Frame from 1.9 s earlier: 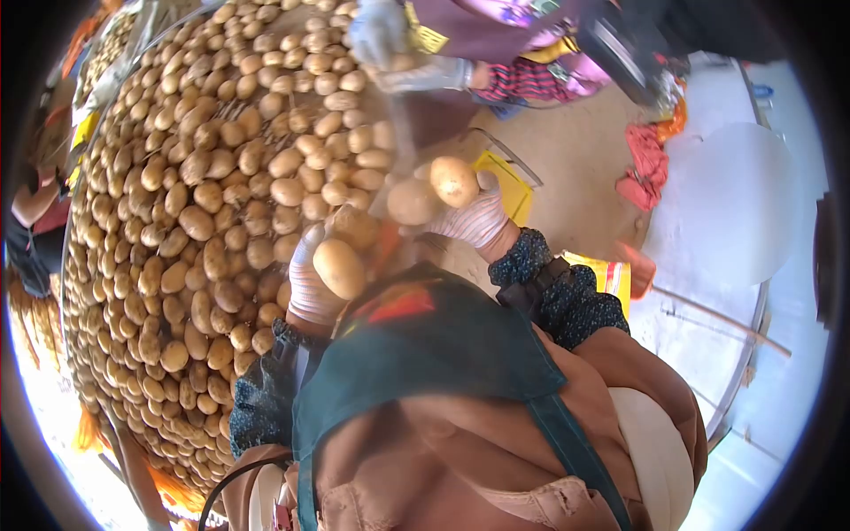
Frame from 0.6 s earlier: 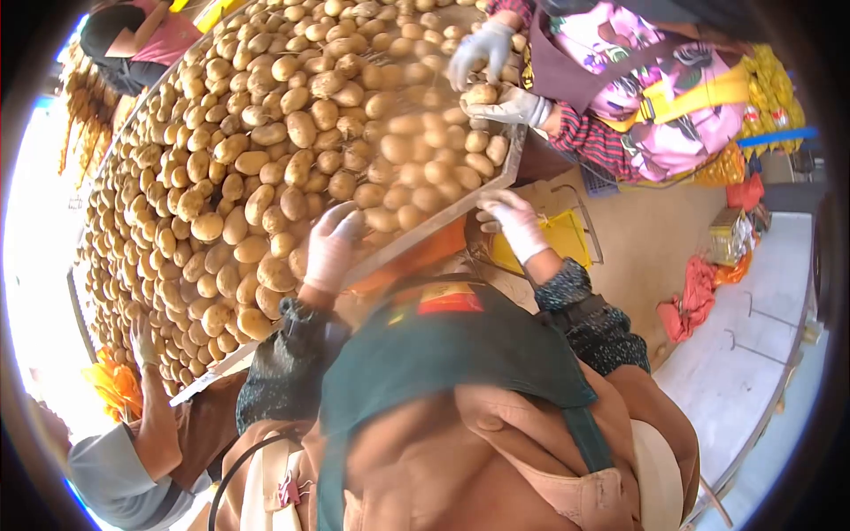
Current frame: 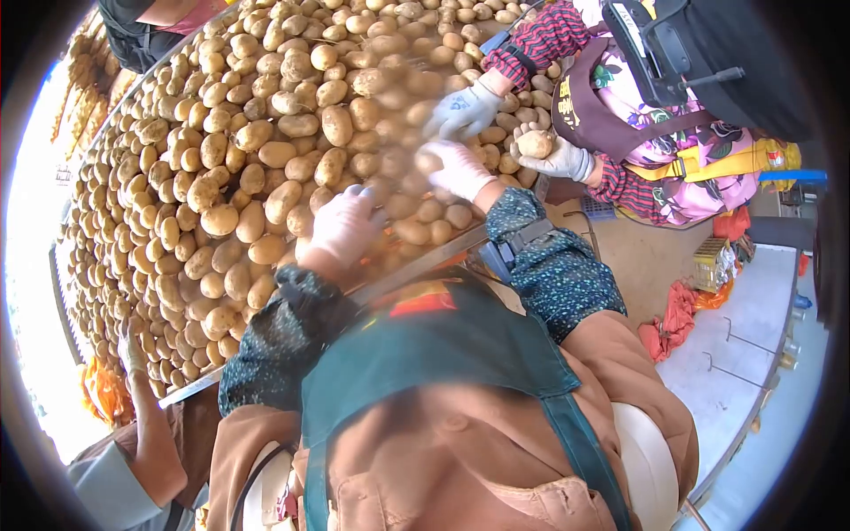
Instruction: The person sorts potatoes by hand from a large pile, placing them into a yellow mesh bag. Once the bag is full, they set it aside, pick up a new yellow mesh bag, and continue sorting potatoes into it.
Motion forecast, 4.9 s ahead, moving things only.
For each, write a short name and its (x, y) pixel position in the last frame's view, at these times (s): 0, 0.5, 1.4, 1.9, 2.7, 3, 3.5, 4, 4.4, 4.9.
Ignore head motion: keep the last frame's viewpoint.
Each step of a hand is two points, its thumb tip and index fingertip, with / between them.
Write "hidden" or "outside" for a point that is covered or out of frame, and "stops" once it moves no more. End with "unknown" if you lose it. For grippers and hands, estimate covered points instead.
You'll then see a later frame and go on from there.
small round potato: (429, 162) (481, 176) hidden hidden (471, 226) (480, 235) (511, 256) (558, 293) (592, 336) hidden
large brown oval potato: hidden hidden hidden hidden (453, 184) (474, 184) (509, 208) (567, 254) (610, 309) (634, 304)
handful of potatoes: hidden hidden (314, 184) (305, 185) hidden hidden hidden (500, 196) (606, 288) hidden
left hand: (382, 216)/(372, 194) (380, 214)/(378, 185) (302, 152)/(322, 157) (291, 152)/(303, 148) (342, 160)/(324, 155) (350, 172)/(341, 167) (359, 174)/(345, 157) (497, 191)/(498, 179) (609, 285)/(601, 281) (639, 313)/(636, 298)
right hand: (431, 176)/(418, 148) (496, 153)/(478, 148) (434, 179)/(427, 162) (410, 168)/(418, 144) (470, 192)/(459, 175) (471, 207)/(482, 176) (508, 230)/(517, 198) (568, 266)/(566, 245) (607, 318)/(611, 306) (620, 322)/(637, 300)

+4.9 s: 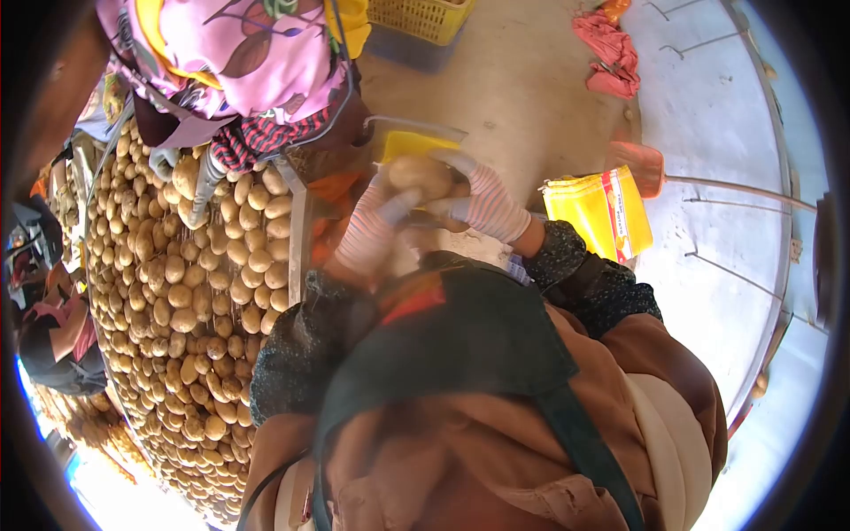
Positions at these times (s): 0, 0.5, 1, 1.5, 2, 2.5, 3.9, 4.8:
large brown oval potato: (420, 177) (357, 190) (345, 202) (341, 213) (347, 225) (351, 245) (361, 252) (423, 186)
left hand: (417, 193)/(424, 160) (337, 202)/(362, 176) (329, 219)/(347, 185) (331, 238)/(347, 190) (373, 237)/(345, 204) (353, 245)/(346, 220) (344, 255)/(348, 229) (272, 323)/(269, 311)
right hand: (427, 212)/(427, 160) (377, 220)/(360, 166) (364, 231)/(346, 180) (360, 236)/(343, 189) (370, 243)/(344, 215) (368, 255)/(345, 226) (376, 259)/(348, 229) (423, 195)/(425, 174)

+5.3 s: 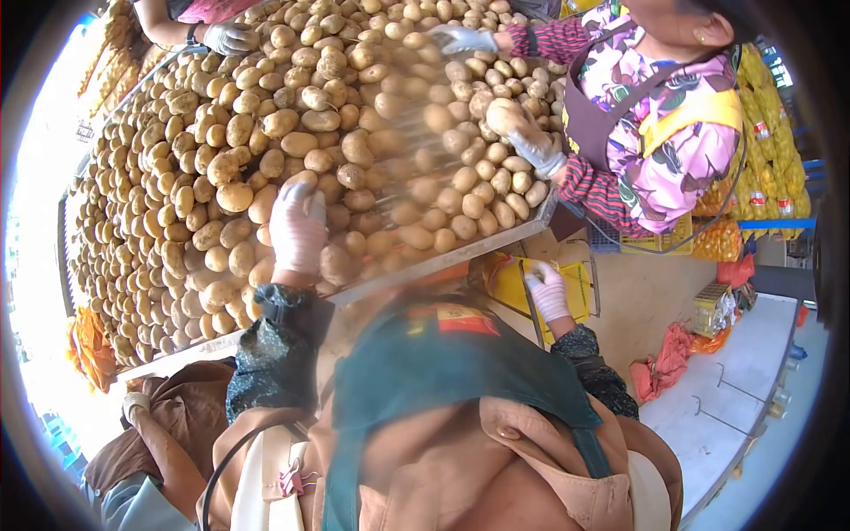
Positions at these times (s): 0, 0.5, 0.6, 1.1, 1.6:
left hand: (319, 193)/(312, 180) (314, 188)/(299, 172) (302, 178)/(291, 169) (269, 167)/(288, 165) (277, 161)/(295, 163)
right hand: (524, 276)/(529, 265) (420, 222)/(418, 207) (398, 199)/(396, 185) (352, 147)/(354, 125) (372, 157)/(383, 135)

